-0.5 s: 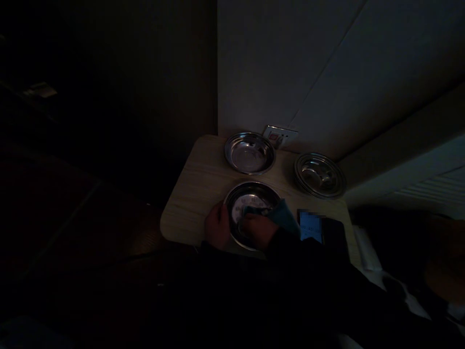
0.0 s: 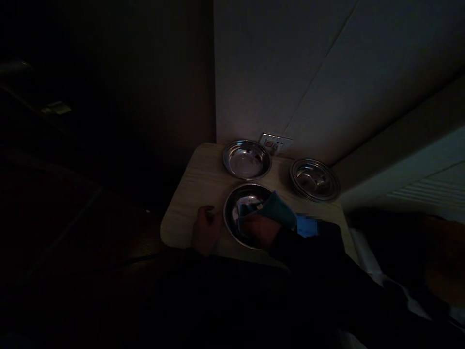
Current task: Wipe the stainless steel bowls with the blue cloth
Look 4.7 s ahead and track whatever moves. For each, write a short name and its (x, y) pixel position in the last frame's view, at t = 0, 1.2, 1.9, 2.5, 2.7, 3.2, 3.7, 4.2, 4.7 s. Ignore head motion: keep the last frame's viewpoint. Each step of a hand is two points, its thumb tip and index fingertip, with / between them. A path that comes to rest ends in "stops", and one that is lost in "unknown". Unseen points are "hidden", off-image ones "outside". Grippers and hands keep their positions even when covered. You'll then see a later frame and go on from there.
blue cloth: (272, 211) hidden (287, 215) (278, 212) (281, 216) (276, 212) (281, 212) stops
left hand: (220, 213)/(215, 208) (226, 209)/(231, 208) (226, 219)/(227, 218) (227, 208)/(233, 210) (226, 210)/(231, 212) (226, 216)/(224, 213) (227, 212)/(230, 200) stops

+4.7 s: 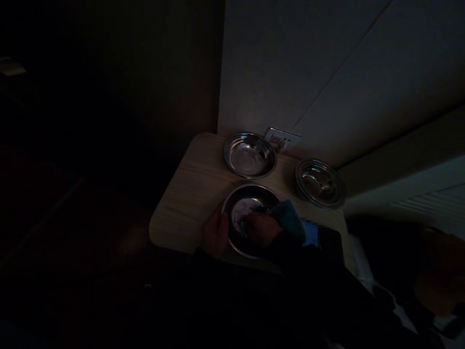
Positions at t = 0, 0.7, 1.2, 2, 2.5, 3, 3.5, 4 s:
blue cloth: (285, 219) (272, 212) (273, 209) (279, 208) (271, 216) (288, 220) (315, 225) (290, 194)
left hand: (225, 213)/(227, 202) (224, 214)/(226, 202) (223, 216)/(224, 204) (222, 217)/(222, 204) (220, 218)/(220, 206) (220, 218)/(217, 206) (224, 220)/(216, 216) (239, 231)/(232, 224)
right hand: (248, 227)/(246, 224) (238, 216)/(236, 214) (237, 214)/(235, 211) (245, 197)/(246, 193) (235, 228)/(231, 223) unknown

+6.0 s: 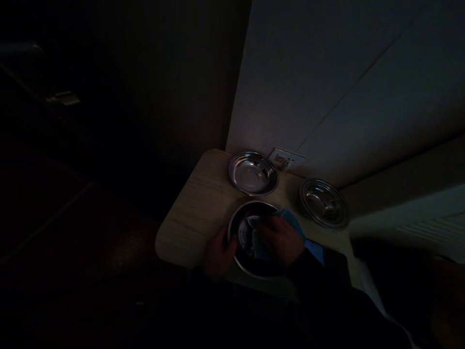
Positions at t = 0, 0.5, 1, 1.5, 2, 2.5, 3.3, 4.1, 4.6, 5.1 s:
blue cloth: (282, 228) (281, 226) (282, 228) (284, 236) (288, 232) (281, 234) (277, 233) (258, 226) (260, 224) (270, 246)
left hand: (234, 235)/(235, 227) (235, 236)/(235, 227) (232, 231)/(230, 218) (232, 231)/(234, 224) (231, 232)/(231, 225) (230, 230)/(231, 222) (230, 229)/(231, 221) (219, 229)/(225, 228) (223, 228)/(227, 227) (226, 229)/(230, 225)
right hand: (259, 234)/(255, 227) (259, 218)/(259, 217) (255, 238)/(248, 228) (258, 244)/(252, 244) (258, 237)/(253, 237) (250, 237)/(247, 239) (238, 240)/(236, 239) (223, 233)/(218, 232) (226, 225)/(221, 221) (280, 219)/(274, 218)

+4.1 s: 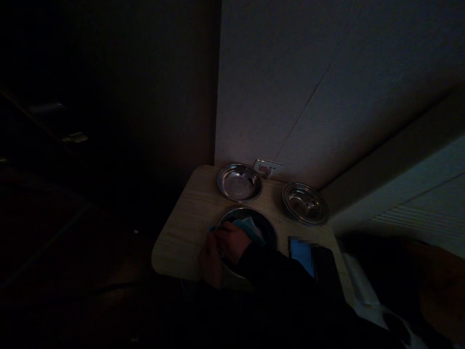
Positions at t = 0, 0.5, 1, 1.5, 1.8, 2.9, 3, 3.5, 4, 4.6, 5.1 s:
blue cloth: (247, 230) (249, 228) (261, 248) (274, 236) (266, 243) (280, 241) (281, 242) (253, 228) (251, 240) (276, 235) (273, 224)
left hand: (212, 236)/(219, 236) (215, 236)/(220, 235) (217, 235)/(222, 233) (218, 234)/(223, 230) (216, 235)/(221, 234) (215, 233)/(218, 231) (216, 234)/(219, 232) (218, 233)/(222, 229) (213, 234)/(217, 233) (222, 238)/(221, 228) (218, 233)/(216, 223)
right hand: (216, 240)/(211, 239) (217, 232)/(214, 230) (267, 222)/(263, 222) (241, 225)/(236, 220) (231, 267)/(226, 265) (249, 256)/(243, 247) (254, 263)/(245, 255) (231, 223)/(227, 214) (221, 245)/(215, 237) (271, 244)/(260, 239) (248, 247)/(241, 250)

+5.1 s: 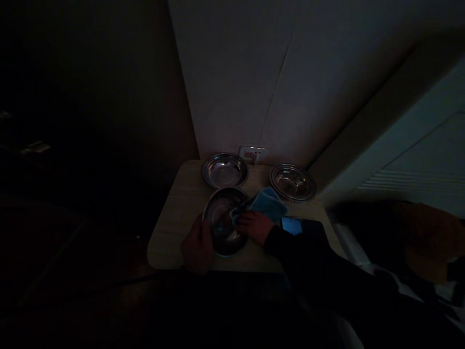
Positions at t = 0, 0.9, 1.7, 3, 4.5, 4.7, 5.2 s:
blue cloth: (262, 207) hidden (254, 237) (239, 201) (245, 215) (243, 213) (258, 223)
stainless steel bowl: (227, 222) (230, 225) (236, 233) (241, 232) (234, 223) (233, 223) (227, 226)
left hand: (205, 223)/(204, 214) (202, 223)/(203, 216) (204, 228)/(207, 224) (208, 221)/(209, 215) (200, 220)/(201, 214) (200, 221)/(202, 215) (193, 225)/(193, 222)
right hand: (240, 232)/(233, 236) (235, 232)/(227, 229) (252, 209)/(242, 203) (245, 219)/(236, 214) (241, 228)/(236, 231) (235, 225)/(230, 222) (261, 215)/(251, 210)

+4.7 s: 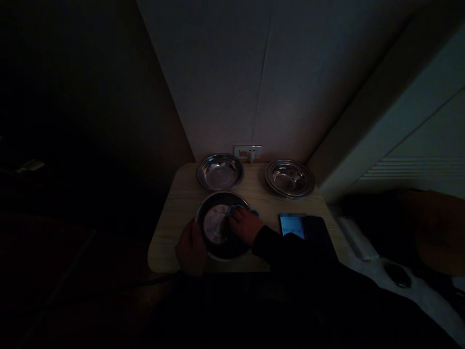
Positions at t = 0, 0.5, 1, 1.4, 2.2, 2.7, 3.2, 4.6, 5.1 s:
blue cloth: (240, 213) (252, 223) (265, 228) (264, 241) (275, 251) (282, 258) (293, 258) (254, 238) (244, 238)
stainless steel bowl: (224, 226) (219, 229) (218, 230) (218, 230) (218, 230) (218, 230) (217, 227) (226, 229) (230, 236)
left hand: (195, 224)/(197, 218) (188, 229)/(190, 225) (197, 239)/(181, 231) (255, 240)/(248, 227) unknown
right hand: (232, 226)/(227, 224) (255, 215)/(246, 210) (269, 220)/(272, 204) (279, 235)/(280, 210) (310, 239)/(305, 218) (292, 226)/(287, 226) (309, 220)/(299, 223) (268, 224)/(260, 203) (243, 243)/(236, 223)

